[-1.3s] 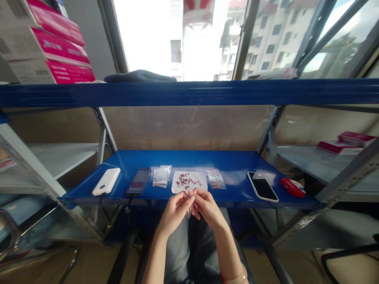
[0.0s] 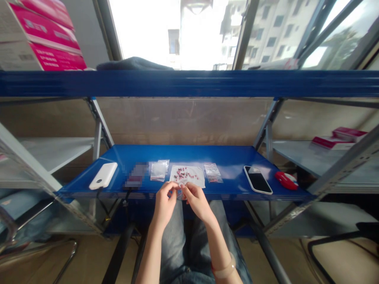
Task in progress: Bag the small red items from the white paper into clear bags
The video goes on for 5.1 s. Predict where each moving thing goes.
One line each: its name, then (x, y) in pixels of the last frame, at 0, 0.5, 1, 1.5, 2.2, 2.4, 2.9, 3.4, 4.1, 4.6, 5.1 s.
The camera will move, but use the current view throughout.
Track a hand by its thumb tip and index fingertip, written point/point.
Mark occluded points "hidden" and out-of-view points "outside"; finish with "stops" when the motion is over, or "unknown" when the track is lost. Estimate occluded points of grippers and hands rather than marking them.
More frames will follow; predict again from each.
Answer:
clear zip bag: (179, 192) (178, 187) (182, 189) (182, 184) (177, 188) (176, 188) (193, 177) (213, 178) (212, 180) (206, 185) (195, 186)
bunch of small red items: hidden hidden hidden hidden (177, 194) (176, 195) (165, 200) (187, 190) (186, 186) (185, 182) hidden
left hand: (177, 189)/(180, 189) (175, 190)/(180, 181) (174, 191)/(187, 184) (177, 190)/(187, 187) (171, 183)/(177, 183) unknown
right hand: (181, 185)/(184, 195) (181, 181)/(179, 186) (185, 179)/(177, 184) (187, 177)/(182, 179) (165, 195)/(187, 175) (165, 196)/(187, 174) (186, 180)/(203, 172) (209, 177)/(214, 175) (207, 178)/(211, 176) (209, 182)/(211, 182) (201, 178)/(196, 175)

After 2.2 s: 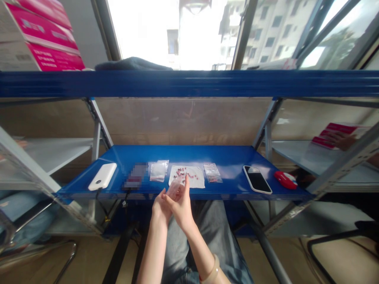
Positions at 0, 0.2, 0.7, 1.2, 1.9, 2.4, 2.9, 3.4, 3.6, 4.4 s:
clear zip bag: (176, 189) (176, 189) (193, 177) (213, 178) (211, 181) (206, 185) (195, 186) (185, 171) (185, 171) (172, 173)
bunch of small red items: (176, 194) (175, 195) (165, 200) (186, 190) (186, 187) (184, 182) hidden hidden hidden hidden
right hand: (164, 195)/(186, 175) (164, 197)/(187, 175) (186, 180)/(203, 172) (209, 177)/(214, 175) (206, 179)/(210, 176) (209, 182)/(211, 182) (200, 178)/(196, 176) (193, 183)/(192, 185) (192, 182)/(191, 186) (177, 185)/(175, 188)

